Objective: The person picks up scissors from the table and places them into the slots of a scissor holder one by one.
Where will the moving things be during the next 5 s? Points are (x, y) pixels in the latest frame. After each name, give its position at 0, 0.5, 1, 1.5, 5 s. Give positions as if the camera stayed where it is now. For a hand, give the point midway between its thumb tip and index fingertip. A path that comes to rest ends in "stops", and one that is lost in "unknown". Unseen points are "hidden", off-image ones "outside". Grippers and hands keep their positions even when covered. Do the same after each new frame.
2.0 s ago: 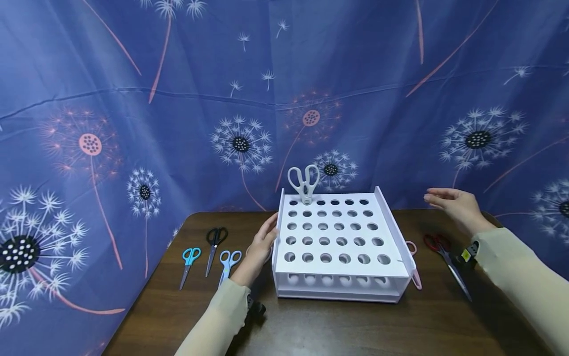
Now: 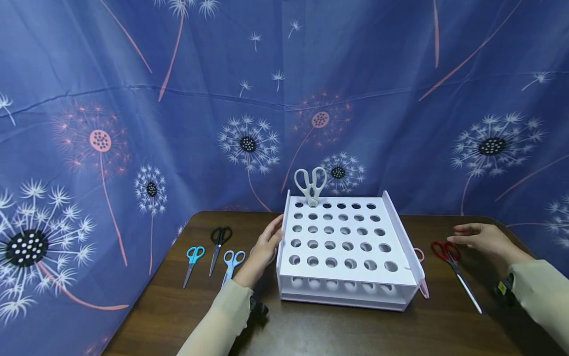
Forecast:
red-handled scissors: (454, 267) (454, 267) (454, 267) (453, 268) (462, 237)
right hand: (462, 235) (457, 246) (455, 252) (455, 254) (486, 218)

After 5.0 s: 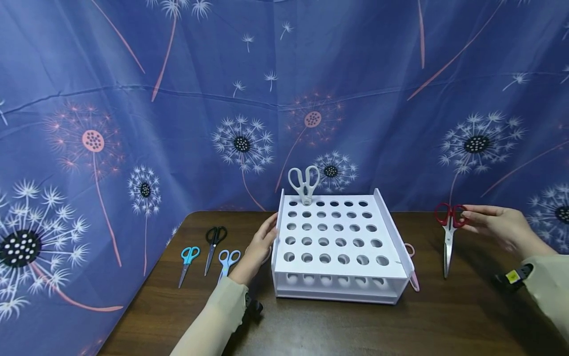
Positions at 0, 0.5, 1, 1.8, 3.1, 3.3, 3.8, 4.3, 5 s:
red-handled scissors: (449, 231) (448, 225) (445, 217) (443, 206) (439, 181) (437, 176) (430, 171) (417, 169) (397, 172)
right hand: (471, 212) (475, 207) (470, 199) (472, 189) (473, 163) (471, 159) (464, 154) (451, 152) (427, 155)

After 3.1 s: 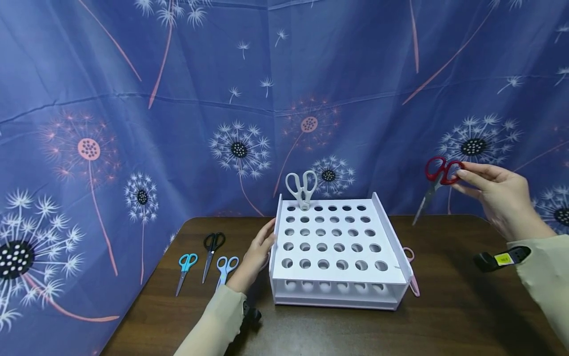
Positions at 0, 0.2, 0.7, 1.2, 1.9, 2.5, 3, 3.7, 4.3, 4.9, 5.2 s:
red-handled scissors: (437, 184) (434, 179) (427, 174) (414, 173) (394, 175) (380, 181) (373, 183) (368, 188) (365, 193) (359, 198) (356, 202)
right hand: (470, 166) (467, 162) (461, 157) (447, 155) (423, 158) (407, 163) (398, 166) (392, 172) (388, 178) (380, 185) (377, 190)

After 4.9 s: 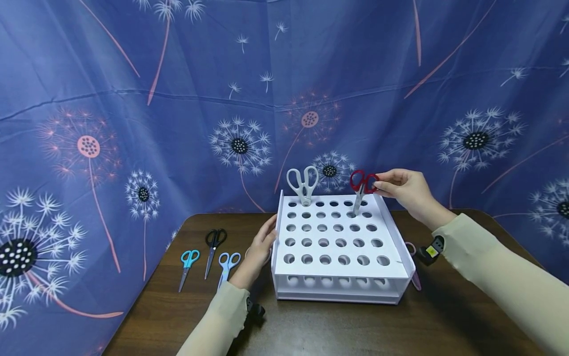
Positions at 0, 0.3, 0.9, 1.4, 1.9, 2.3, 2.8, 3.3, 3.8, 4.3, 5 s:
red-handled scissors: (360, 194) (357, 198) (355, 205) (354, 208) (351, 207) (349, 208) stops
right hand: (382, 180) (379, 186) (375, 195) (372, 200) (368, 198) (367, 198) (384, 194) (405, 202) (413, 210) (418, 216) (414, 226)

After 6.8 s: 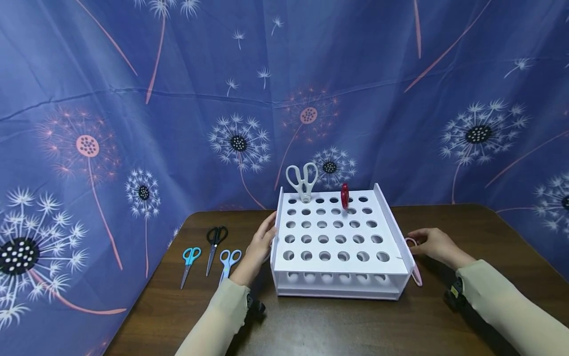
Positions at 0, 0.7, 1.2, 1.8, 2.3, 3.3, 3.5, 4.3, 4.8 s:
pink scissors: (413, 261) (412, 261) (410, 258) (417, 250) (421, 243) (426, 234) (429, 231) (433, 217) (431, 221)
right hand: (417, 246) (418, 245) (418, 245) (434, 237) (443, 229) (453, 220) (457, 216) (468, 204) (466, 207)

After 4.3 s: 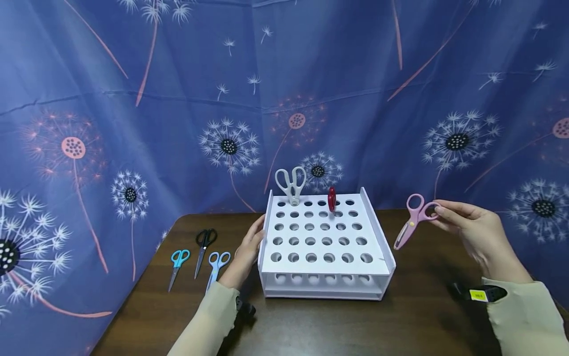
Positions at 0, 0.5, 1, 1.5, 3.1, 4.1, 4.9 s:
pink scissors: (413, 220) (411, 223) (408, 213) (401, 200) (372, 206) hidden (359, 218)
right hand: (446, 207) (444, 210) (439, 199) (435, 187) (399, 193) unknown

